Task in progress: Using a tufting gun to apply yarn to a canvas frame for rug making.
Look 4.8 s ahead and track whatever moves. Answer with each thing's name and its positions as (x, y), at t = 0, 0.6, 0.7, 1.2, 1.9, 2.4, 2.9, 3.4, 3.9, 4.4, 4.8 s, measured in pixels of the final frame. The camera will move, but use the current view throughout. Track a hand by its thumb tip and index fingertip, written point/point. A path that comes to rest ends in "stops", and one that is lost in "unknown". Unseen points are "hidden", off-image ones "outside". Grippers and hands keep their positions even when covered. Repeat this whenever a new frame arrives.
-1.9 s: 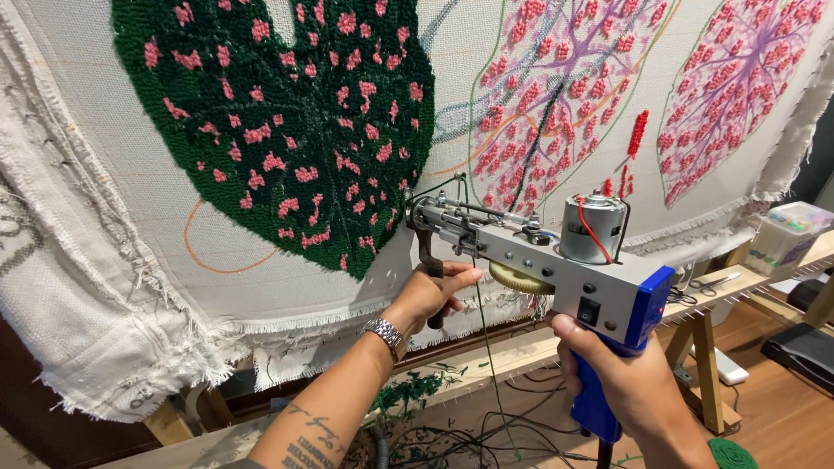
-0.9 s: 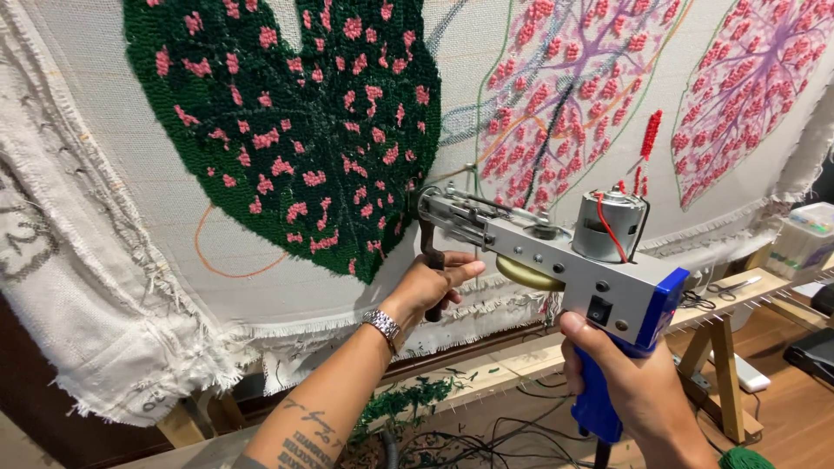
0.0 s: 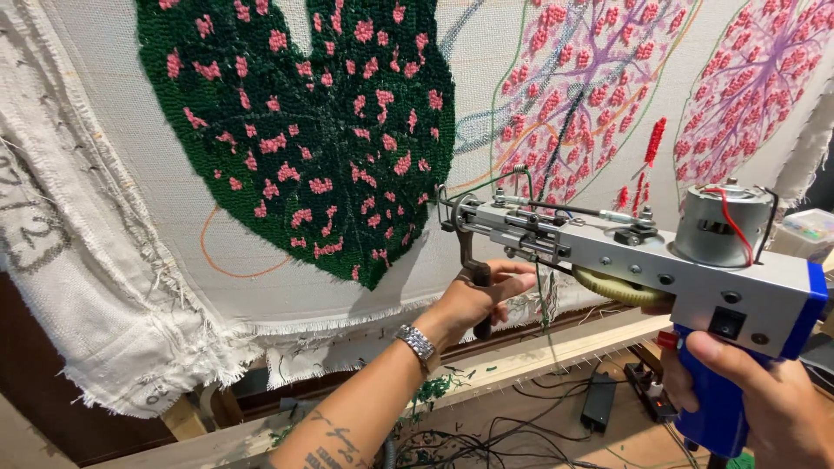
blue and silver tufting gun: (678, 284) (672, 286) (662, 283) (664, 286) (639, 276) (634, 275) (597, 282) (586, 282) (589, 276) (599, 271) (675, 278)
left hand: (533, 284)/(536, 272) (531, 293)/(538, 280) (528, 293)/(530, 286) (529, 290)/(537, 296) (521, 297)/(521, 302) (524, 292)/(521, 295) (499, 276)/(500, 278) (486, 270)/(486, 273) (486, 259)/(484, 263) (484, 258)/(487, 259) (522, 285)/(538, 268)
right hand: (693, 335)/(689, 333) (691, 343)/(686, 340) (680, 342)/(675, 339) (683, 350)/(669, 345) (659, 336)/(650, 334) (653, 331)/(645, 334) (590, 331)/(590, 333) (575, 328)/(574, 335) (578, 319)/(576, 325) (593, 317)/(587, 321) (695, 339)/(681, 331)

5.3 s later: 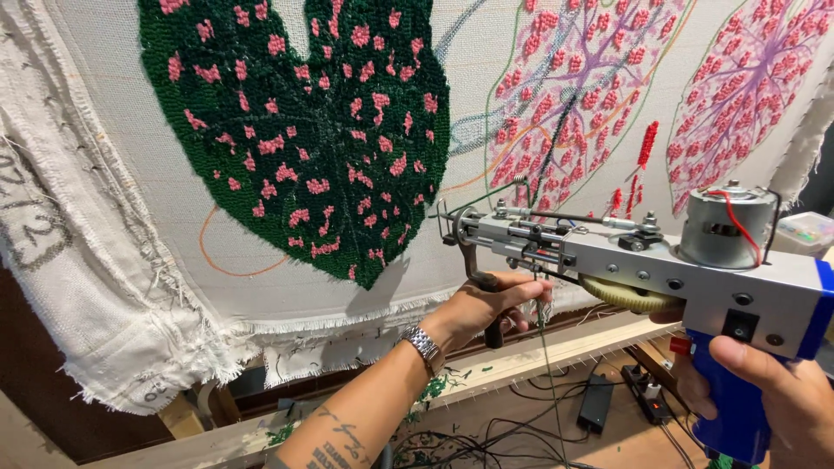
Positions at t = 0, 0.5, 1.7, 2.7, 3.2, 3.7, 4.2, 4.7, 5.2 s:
blue and silver tufting gun: (688, 283) (644, 277) (620, 272) (584, 279) (587, 272) (693, 276) (718, 283) (668, 274) (646, 270)
left hand: (535, 287)/(546, 283) (521, 303)/(519, 312) (513, 292)/(507, 298) (486, 273)/(486, 275) (486, 264)/(484, 265) (538, 280)/(549, 269) (551, 302)/(547, 309) (534, 293)/(539, 298) (524, 289)/(526, 291)
right hand: (713, 339)/(687, 333) (670, 335)/(651, 325) (633, 322)/(625, 326) (575, 318)/(574, 327) (581, 313)/(578, 319) (727, 339)/(681, 326) (764, 350)/(695, 335) (701, 328)/(666, 327) (671, 325)/(650, 317)

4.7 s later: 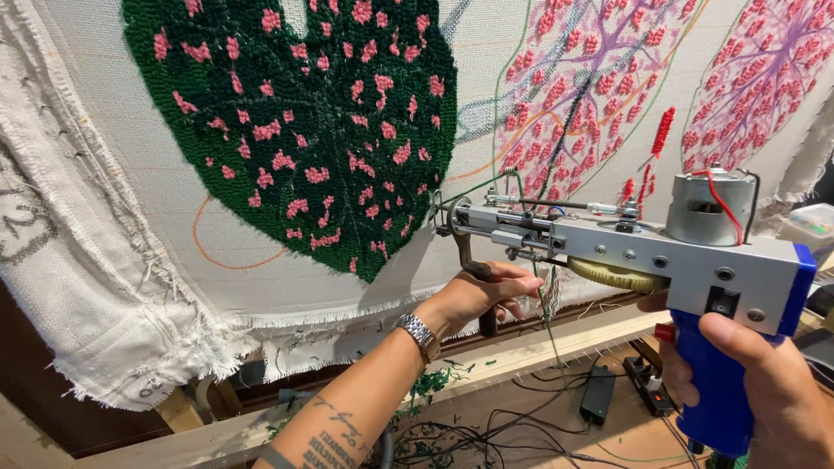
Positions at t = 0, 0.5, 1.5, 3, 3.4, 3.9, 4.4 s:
blue and silver tufting gun: (674, 263) (651, 259) (585, 268) (745, 271) (751, 268) (745, 270) (754, 270)
left hand: (535, 282)/(540, 288) (525, 278)/(526, 280) (490, 253)/(490, 261) (561, 277)/(555, 280) (434, 220)/(415, 198) (420, 210)/(417, 207) (428, 209)/(422, 206)
right hand: (707, 319)/(671, 317) (677, 316)/(654, 307) (582, 311)/(571, 318) (799, 339)/(721, 341) (809, 339)/(721, 344) (807, 343)/(722, 343) (819, 335)/(731, 332)

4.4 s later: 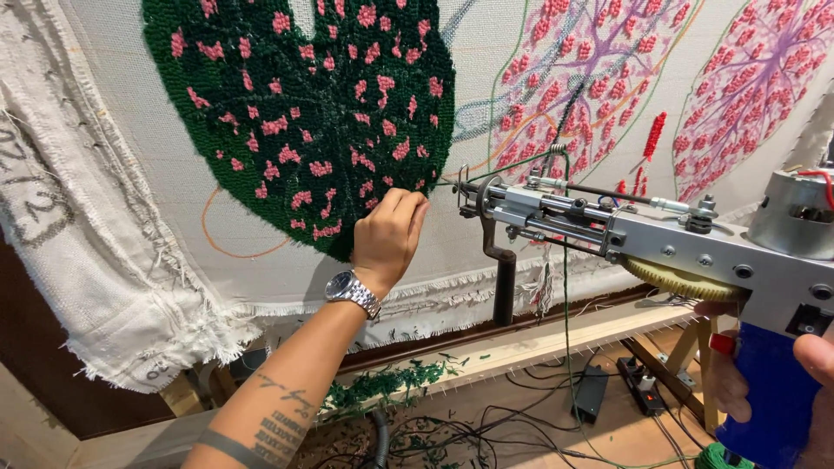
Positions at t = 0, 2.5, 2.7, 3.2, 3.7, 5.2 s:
blue and silver tufting gun: (740, 271) (818, 288) (803, 289) (753, 292) (702, 294) (607, 291)
left hand: (427, 206)/(422, 203) (624, 327)/(616, 326) (619, 320)/(622, 312) (562, 282)/(580, 296) (514, 280)/(528, 294) (441, 268)/(438, 278)
right hand: (799, 333)/(718, 331) outside/(819, 314) outside/(776, 307) outside/(733, 314) (704, 364)/(680, 359) (597, 355)/(599, 336)

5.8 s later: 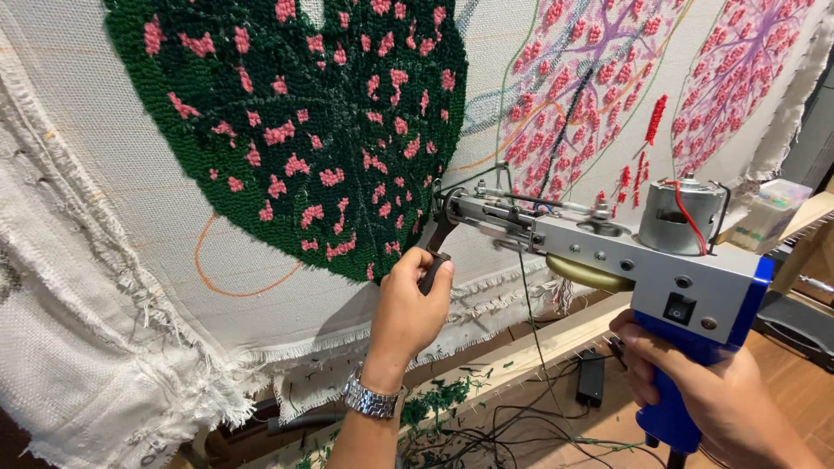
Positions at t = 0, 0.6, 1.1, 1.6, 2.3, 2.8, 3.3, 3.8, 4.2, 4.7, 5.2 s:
blue and silver tufting gun: (644, 272) (648, 268) (683, 255) (760, 254) (733, 262) (765, 269) (791, 265) (766, 266) (761, 261) (702, 256) (684, 254)
left hand: (449, 263)/(438, 273) (446, 257)/(434, 266) (477, 271)/(463, 281) (448, 227)/(434, 214) (453, 242)/(459, 248) (566, 275)/(582, 278) (586, 289)/(595, 290) (574, 279)/(585, 276) (568, 271)/(581, 273) (545, 263)/(555, 268) (535, 261)/(544, 265)
right hand: (633, 339)/(623, 327) (637, 336)/(626, 322) (679, 331)/(663, 307) (757, 334)/(729, 307) (744, 346)/(717, 315) (763, 346)/(725, 317) (791, 347)/(738, 320) (779, 359)/(724, 332) (770, 350)/(717, 322) (715, 340)/(687, 321) (694, 339)/(658, 316)

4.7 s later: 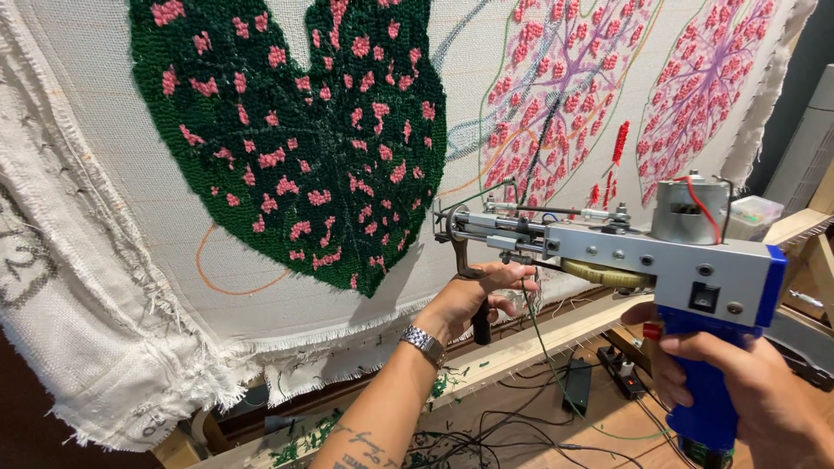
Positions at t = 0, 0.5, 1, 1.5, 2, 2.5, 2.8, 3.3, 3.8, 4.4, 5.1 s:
blue and silver tufting gun: (659, 264) (643, 263) (588, 269) (585, 260) (585, 260) (591, 256) (662, 255) (720, 247) (727, 244) (716, 248) (690, 256)
left hand: (519, 269)/(532, 275) (509, 267)/(522, 273) (475, 257)/(473, 266) (468, 254)/(468, 261) (464, 247)/(467, 251) (463, 254)/(466, 238) (514, 255)/(531, 256) (548, 262)/(561, 268) (425, 210)/(420, 197) (420, 216)/(415, 203) (409, 207)/(411, 201)
right hand: (673, 342)/(651, 326) (651, 340)/(623, 320) (591, 336)/(579, 319) (585, 328)/(573, 318) (581, 325)/(567, 315) (595, 325)/(580, 316) (674, 331)/(650, 311) (729, 332)/(680, 301) (734, 326)/(695, 297) (729, 332)/(689, 297) (709, 342)/(665, 297)

